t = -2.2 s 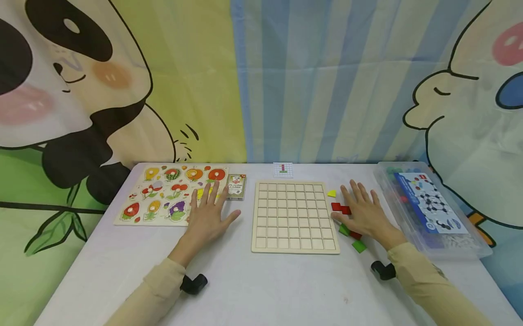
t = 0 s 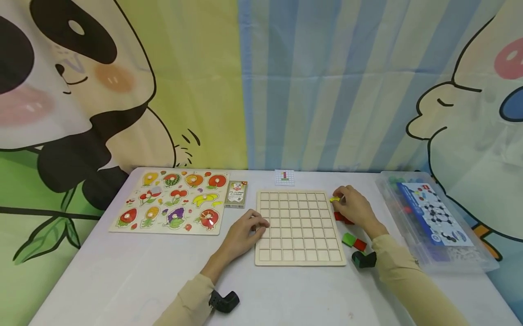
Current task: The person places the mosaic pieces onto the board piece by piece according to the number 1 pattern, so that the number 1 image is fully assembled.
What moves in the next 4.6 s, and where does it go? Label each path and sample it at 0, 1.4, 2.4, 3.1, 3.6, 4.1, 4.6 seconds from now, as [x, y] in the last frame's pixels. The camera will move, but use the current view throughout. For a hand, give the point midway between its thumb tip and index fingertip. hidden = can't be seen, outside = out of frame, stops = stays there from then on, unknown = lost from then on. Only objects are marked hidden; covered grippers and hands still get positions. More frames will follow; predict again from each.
yellow mosaic piece: [335, 199] [283, 205] stops
right hand: [333, 200] [282, 205] [311, 203] [346, 218] [347, 222] [347, 222] [341, 219]

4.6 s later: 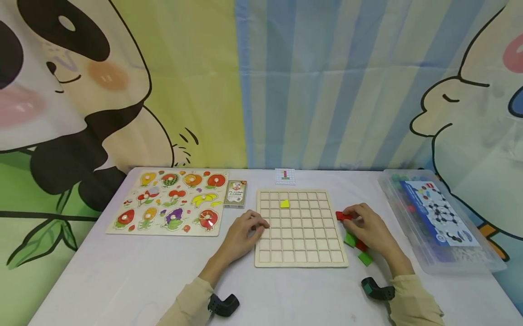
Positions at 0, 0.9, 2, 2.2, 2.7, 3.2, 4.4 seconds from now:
red square mosaic tile: [346, 216] [310, 207] [295, 204] stops
right hand: [343, 219] [306, 208] [291, 207] [294, 208] [308, 212] [331, 220] [354, 244]

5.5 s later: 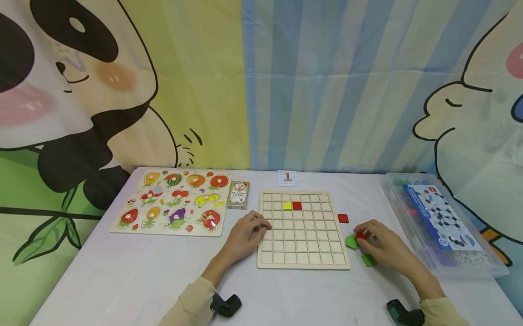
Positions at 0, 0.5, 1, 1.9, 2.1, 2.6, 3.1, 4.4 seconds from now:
red square mosaic tile: [361, 237] [337, 224] [319, 217] [300, 214] stops
right hand: [354, 239] [331, 228] [313, 221] [294, 218] [293, 218] [295, 217] [314, 215] [343, 220]

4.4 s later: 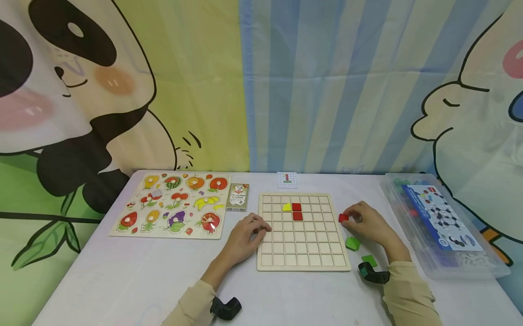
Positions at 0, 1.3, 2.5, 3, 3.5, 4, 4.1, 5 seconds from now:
red square mosaic tile: [343, 217] [321, 217] [302, 223] [299, 224] stops
right hand: [343, 221] [320, 221] [300, 226] [298, 227] [299, 226] [316, 221] [320, 220] [344, 229]

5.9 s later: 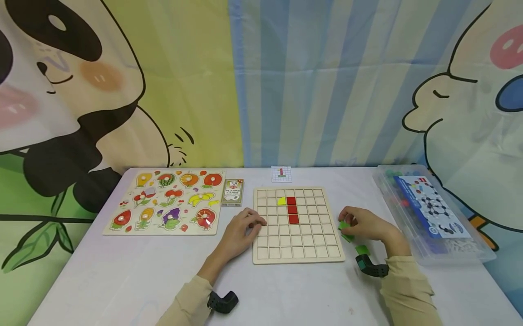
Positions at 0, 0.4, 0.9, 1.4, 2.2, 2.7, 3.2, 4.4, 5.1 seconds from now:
green square mosaic tile: [345, 225] [342, 218] [323, 211] [306, 214] [287, 225] [285, 227] stops
right hand: [340, 228] [338, 219] [320, 213] [303, 217] [285, 228] [282, 231] [282, 231] [335, 223] [346, 233]

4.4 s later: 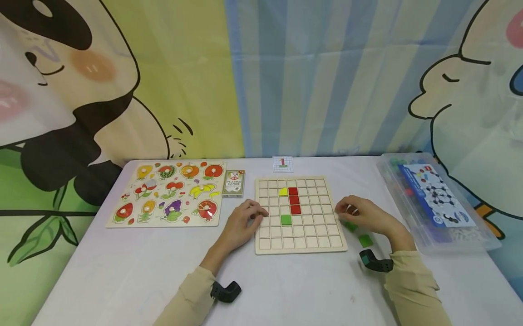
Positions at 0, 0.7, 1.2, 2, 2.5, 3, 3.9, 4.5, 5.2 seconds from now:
green square mosaic tile: [351, 225] [350, 224] [350, 222] [349, 217] [340, 212] [328, 213] [302, 218] [298, 220] [297, 220]
right hand: [337, 215] [348, 225] [349, 223] [349, 220] [341, 216] [327, 217] [302, 222] [297, 223] [296, 222]

